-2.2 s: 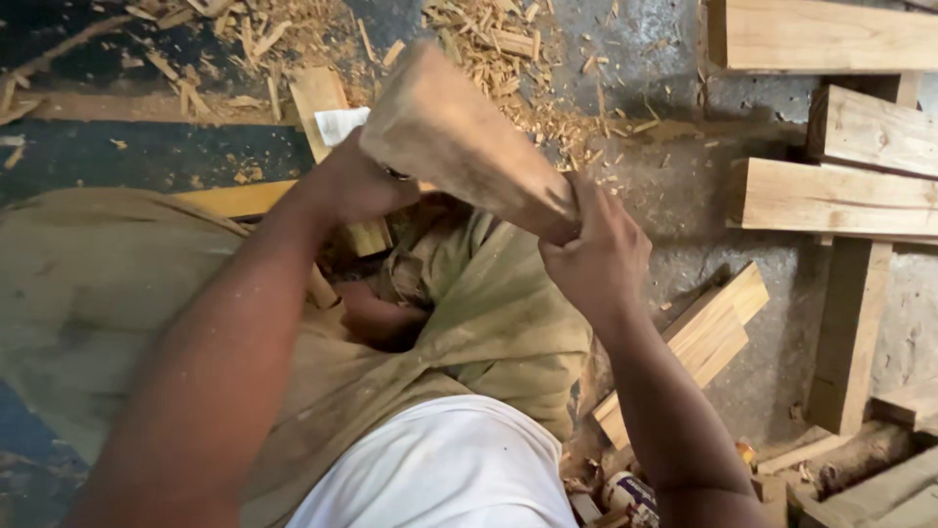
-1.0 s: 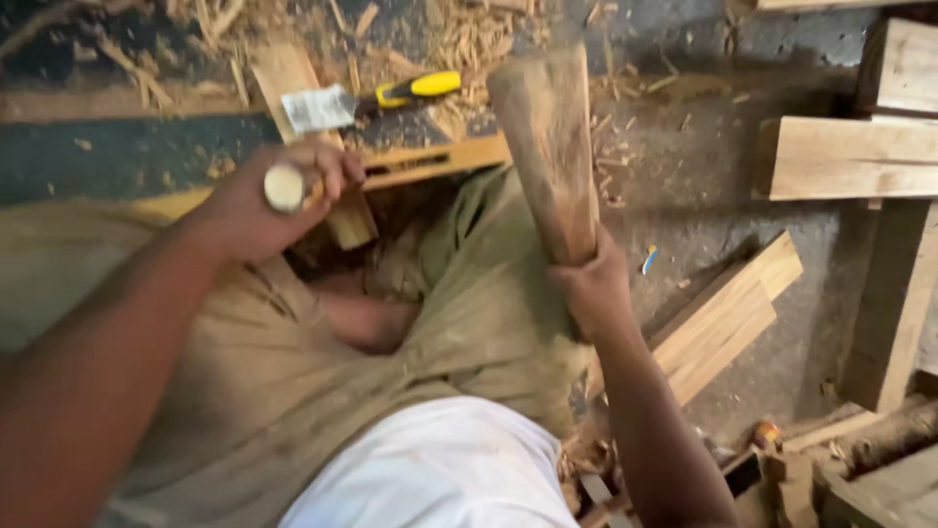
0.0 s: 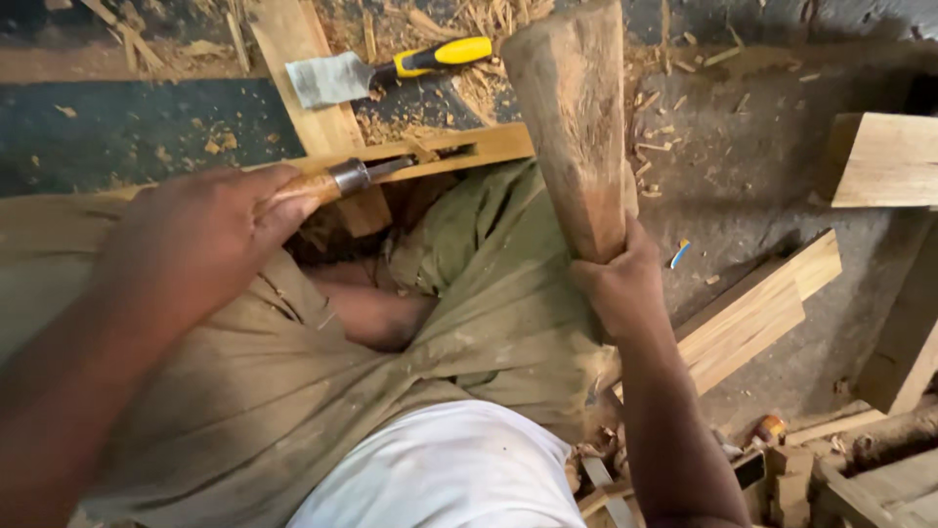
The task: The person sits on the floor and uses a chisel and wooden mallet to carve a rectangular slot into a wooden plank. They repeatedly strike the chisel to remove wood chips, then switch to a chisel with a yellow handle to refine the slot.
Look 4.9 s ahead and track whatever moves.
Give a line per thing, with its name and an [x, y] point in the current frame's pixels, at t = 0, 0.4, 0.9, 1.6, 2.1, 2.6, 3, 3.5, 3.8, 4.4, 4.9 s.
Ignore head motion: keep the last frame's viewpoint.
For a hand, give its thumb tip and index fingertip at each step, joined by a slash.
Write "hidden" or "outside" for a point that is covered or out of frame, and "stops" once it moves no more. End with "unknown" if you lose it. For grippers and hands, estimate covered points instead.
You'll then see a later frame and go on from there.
wooden mallet: [579, 147] [594, 140] [597, 153] [592, 147] [586, 151] [775, 102] [710, 80] [459, 143] [597, 56] [601, 41] [573, 39]
wooden-handled chisel: [319, 185] [193, 36] [118, 80] [295, 70] [366, 164] [368, 143] [374, 145] [360, 187] [433, 174] [267, 87] [336, 159]
left hand: [313, 216]/[289, 183] [272, 141]/[221, 136] [204, 131]/[171, 71] [335, 106]/[329, 61] [379, 188]/[379, 150] [393, 179]/[392, 162] [405, 184]/[406, 151] [397, 197]/[411, 159] [426, 195]/[426, 173] [350, 119]/[289, 45] [400, 183]/[371, 166]
right hand: [578, 267]/[592, 222] [579, 265]/[591, 223] [578, 259]/[593, 220] [579, 257]/[586, 226] [572, 260]/[584, 219] [572, 244]/[598, 191] [556, 227]/[594, 147] [561, 233]/[597, 171] [594, 175]/[623, 120] [580, 52]/[580, 54] [554, 35]/[554, 41]

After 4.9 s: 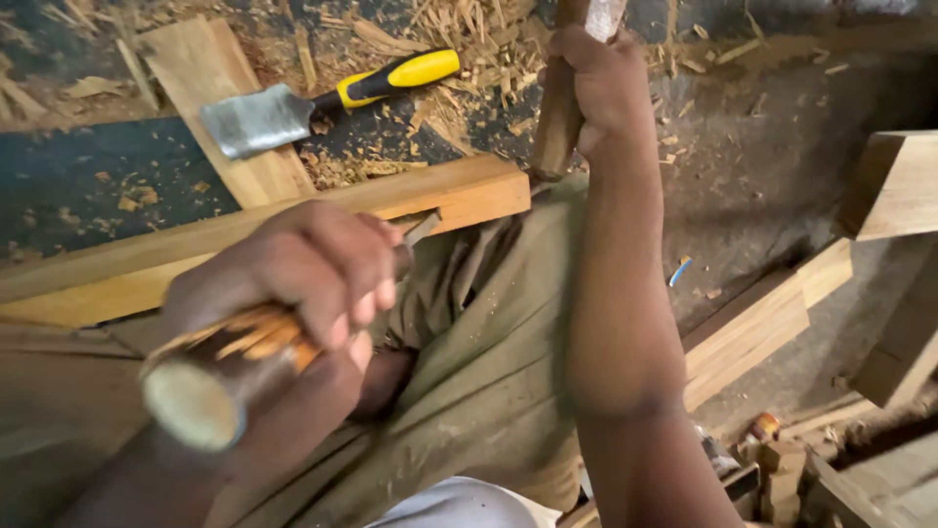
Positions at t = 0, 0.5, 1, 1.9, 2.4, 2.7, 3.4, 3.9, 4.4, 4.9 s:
wooden mallet: [582, 44] [610, 53] outside [612, 241] [692, 266] [665, 302] [619, 296] [572, 260] [631, 235] [621, 234]
wooden-handled chisel: [286, 334] [358, 351] [401, 213] [404, 205] [405, 201] [427, 217] hidden hidden [371, 378] [376, 335]
left hand: [375, 349]/[335, 336] [413, 362]/[393, 353] [449, 244]/[451, 227] [486, 242]/[492, 189] [454, 232]/[456, 205] [466, 240]/[468, 181] [485, 230]/[489, 189] [459, 249]/[486, 217] [426, 388]/[419, 385] [425, 347]/[426, 344]
right hand: [559, 39]/[558, 44] [592, 50]/[591, 46] [818, 285]/[927, 191] [716, 312]/[828, 271] [722, 316]/[904, 310] [722, 354]/outside [715, 316]/[812, 303] [653, 302]/[704, 253] [600, 327]/[626, 273] [600, 331]/[630, 269]

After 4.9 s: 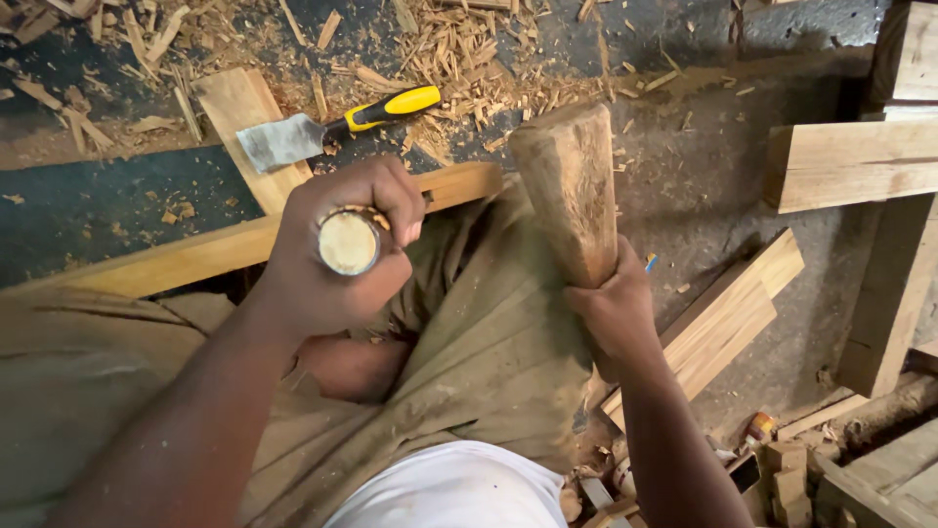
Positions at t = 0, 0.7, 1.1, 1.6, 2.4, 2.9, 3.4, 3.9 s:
wooden mallet: [575, 205] [739, 151] [484, 214] [537, 177] [525, 213] [524, 217] [508, 199] [584, 190]
wooden-handled chisel: [353, 241] [388, 223] hidden hidden hidden hidden hidden [305, 248]
left hand: [395, 258]/[391, 242] [423, 248]/[422, 230] [433, 219]/[432, 186] [444, 211]/[436, 173] [442, 214]/[450, 173] [451, 218]/[457, 184] [452, 226]/[460, 181] [369, 258]/[350, 246]
right hand: [569, 293]/[589, 236] [585, 273]/[627, 209] [613, 227]/[674, 179] [614, 236]/[702, 195] [613, 219]/[646, 168] [593, 241]/[642, 191] [575, 248]/[628, 189] [568, 278]/[587, 230]

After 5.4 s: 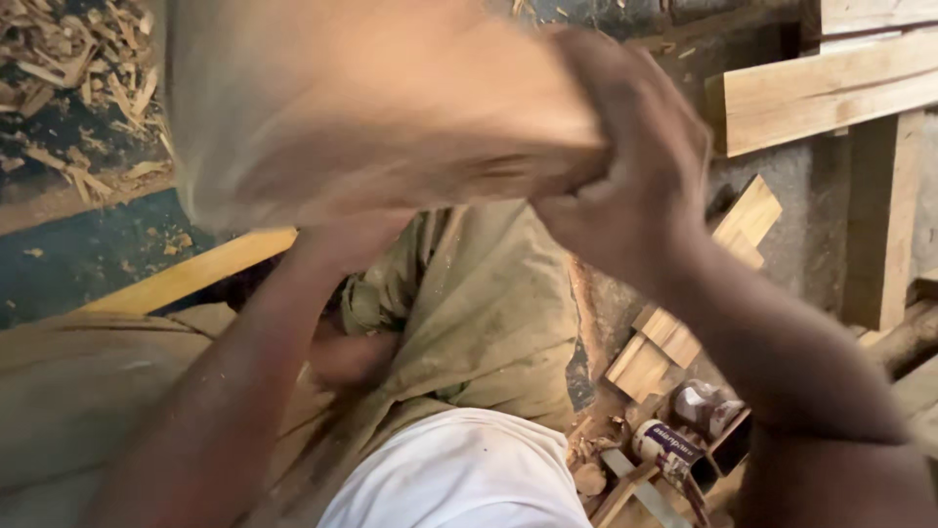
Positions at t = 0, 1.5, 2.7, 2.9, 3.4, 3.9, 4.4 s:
wooden mallet: [396, 110] [574, 123] [582, 112] stops
wooden-handled chisel: hidden [160, 74] [123, 172] stops
wide chisel with yellow and black handle: [298, 191] [298, 191] [258, 65] [110, 131] [170, 321] [243, 312] [290, 211]
left hand: [417, 183]/[417, 148] [198, 133]/[155, 62] [307, 122]/[299, 87] [248, 170]/[224, 152] [173, 189]/[128, 174] [231, 165]/[189, 164] [340, 194]/[315, 197]
right hand: [540, 118]/[533, 54] [569, 181]/[596, 145] [480, 32]/[481, 23] [475, 25]/[475, 21] [464, 26]/[459, 27] [450, 27]/[448, 28] [347, 55]/[336, 30]

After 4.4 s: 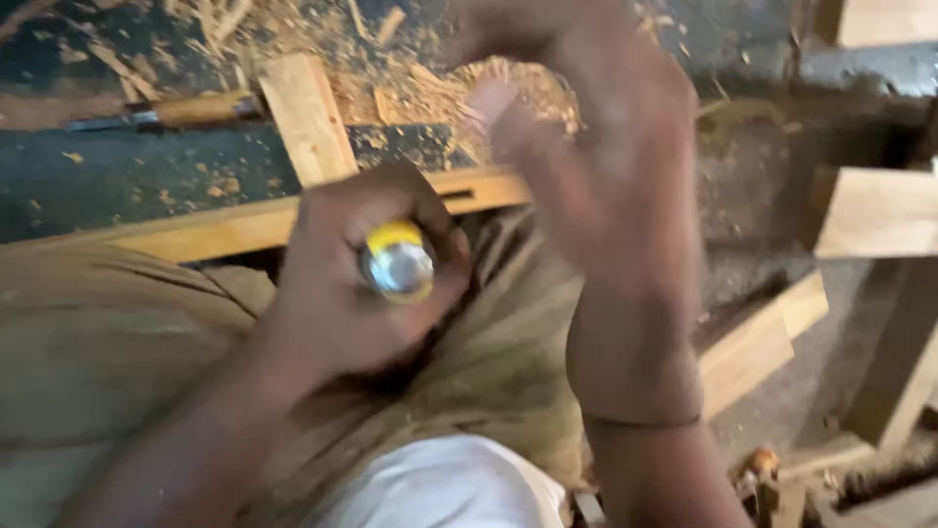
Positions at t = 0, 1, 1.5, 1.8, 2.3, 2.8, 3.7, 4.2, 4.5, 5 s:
wide chisel with yellow and black handle: [397, 257] [386, 241] [382, 235] [376, 257] [240, 196] [287, 271] hidden hidden [327, 280] [179, 216]
left hand: [459, 254]/[434, 253] [452, 245]/[447, 236] [430, 228]/[406, 228] [431, 222]/[403, 230] [358, 231]/[320, 228] [347, 285]/[347, 269] [417, 287]/[425, 236] [387, 269]/[411, 227] [381, 280]/[369, 264] [245, 300]/[221, 268]
right hand: [511, 101]/[506, 68] [212, 224]/[312, 225] [648, 54]/[618, 50] [614, 23]/[585, 28] [609, 25]/[585, 28] [640, 48]/[616, 47] [214, 291]/[299, 240] [254, 238]/[293, 219] [627, 113]/[585, 87] [591, 78]/[553, 78]

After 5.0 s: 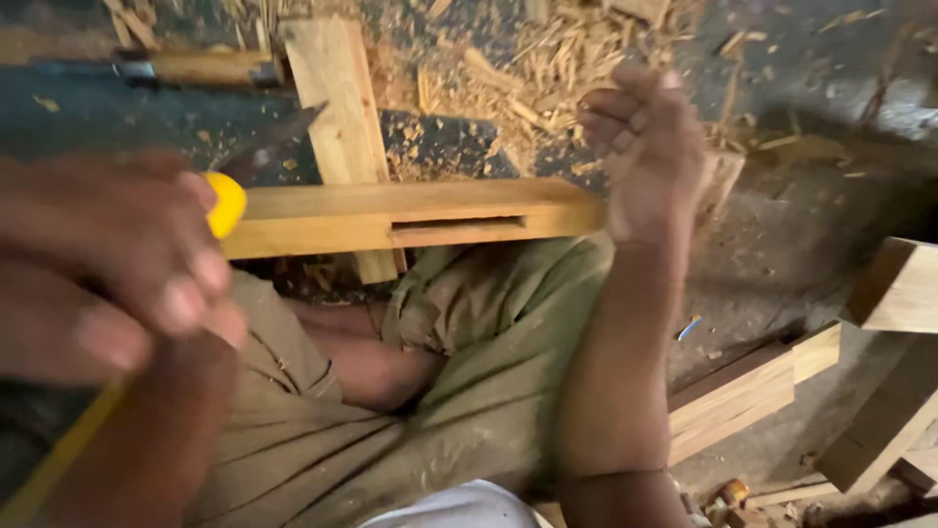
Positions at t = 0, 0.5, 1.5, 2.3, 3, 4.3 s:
wide chisel with yellow and black handle: [183, 242] [213, 283] [450, 349] hidden hidden [397, 338]
left hand: [264, 355]/[240, 333] [316, 359]/[319, 337] [512, 488]/[503, 430] [436, 297]/[444, 275] [444, 284]/[454, 249] [458, 333]/[455, 327]
right hand: [679, 80]/[627, 70] [694, 72]/[628, 66] [690, 61]/[629, 54] [267, 488]/[311, 409] [295, 468]/[355, 331] [758, 126]/[705, 109]

